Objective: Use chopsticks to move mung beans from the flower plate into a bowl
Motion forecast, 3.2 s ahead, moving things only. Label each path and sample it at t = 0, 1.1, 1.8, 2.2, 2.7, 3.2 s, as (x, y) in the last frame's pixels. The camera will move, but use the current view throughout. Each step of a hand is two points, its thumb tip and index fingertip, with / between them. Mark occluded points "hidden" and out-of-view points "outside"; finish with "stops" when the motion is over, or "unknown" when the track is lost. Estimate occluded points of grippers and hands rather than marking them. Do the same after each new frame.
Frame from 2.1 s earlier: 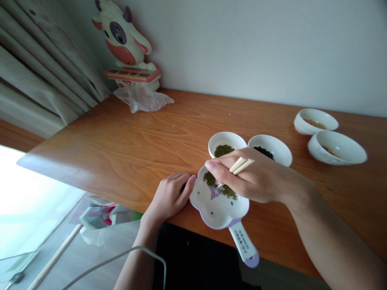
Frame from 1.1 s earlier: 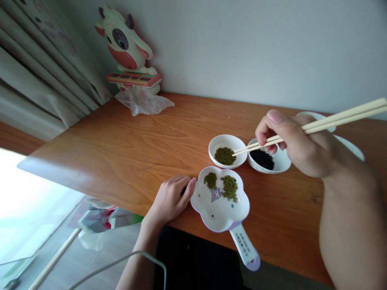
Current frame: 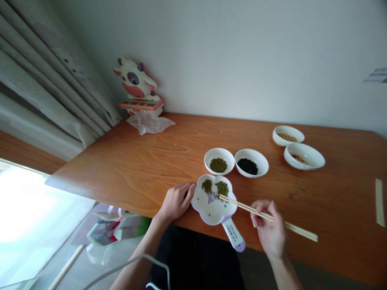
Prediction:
pair of wooden chopsticks: (265, 216) hidden (275, 182) (279, 186) (257, 185) (260, 181)
left hand: (194, 187)/(190, 198) (195, 188)/(191, 199) (206, 176)/(198, 184) (205, 179)/(197, 186) (203, 182)/(195, 188) (202, 183)/(194, 188)

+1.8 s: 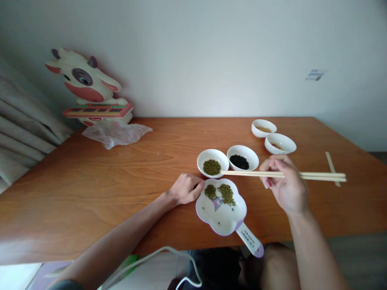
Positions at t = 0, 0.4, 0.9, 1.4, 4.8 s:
pair of wooden chopsticks: (279, 175) (287, 179) (265, 182) (266, 177) (256, 186)
left hand: (204, 183)/(196, 194) (203, 186)/(195, 196) (202, 191)/(194, 199) (201, 192)/(193, 200) unknown
right hand: (275, 162)/(271, 169) (283, 162)/(279, 170) (266, 168)/(258, 175) (279, 162)/(262, 177) (259, 169)/(249, 188)

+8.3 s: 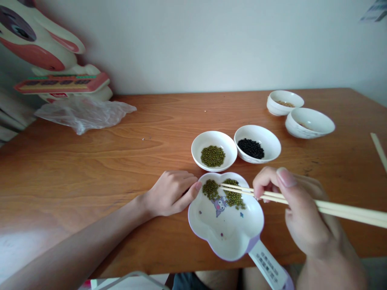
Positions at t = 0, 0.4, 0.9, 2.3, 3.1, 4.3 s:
right hand: (277, 176)/(262, 203) (269, 176)/(258, 202) (268, 174)/(257, 200) (278, 175)/(262, 202) (272, 177)/(260, 201) (305, 170)/(274, 198)

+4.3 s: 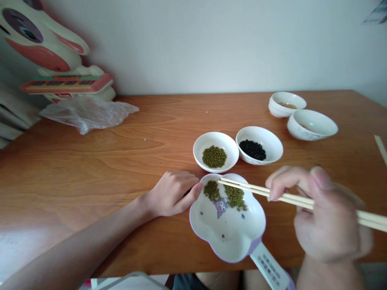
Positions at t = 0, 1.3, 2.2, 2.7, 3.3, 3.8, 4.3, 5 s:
pair of wooden chopsticks: (301, 201) hidden (297, 204) (304, 201) (299, 214) (297, 213) (296, 211) (299, 207)

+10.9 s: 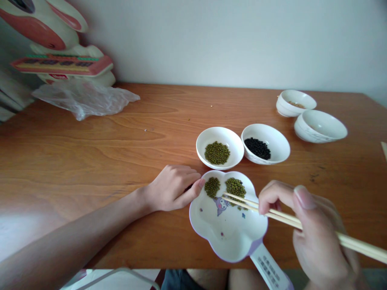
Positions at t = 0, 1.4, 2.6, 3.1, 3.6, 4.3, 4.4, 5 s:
pair of wooden chopsticks: hidden (303, 225) (303, 222) (318, 210) (386, 148) (327, 191) (322, 192) (309, 194)

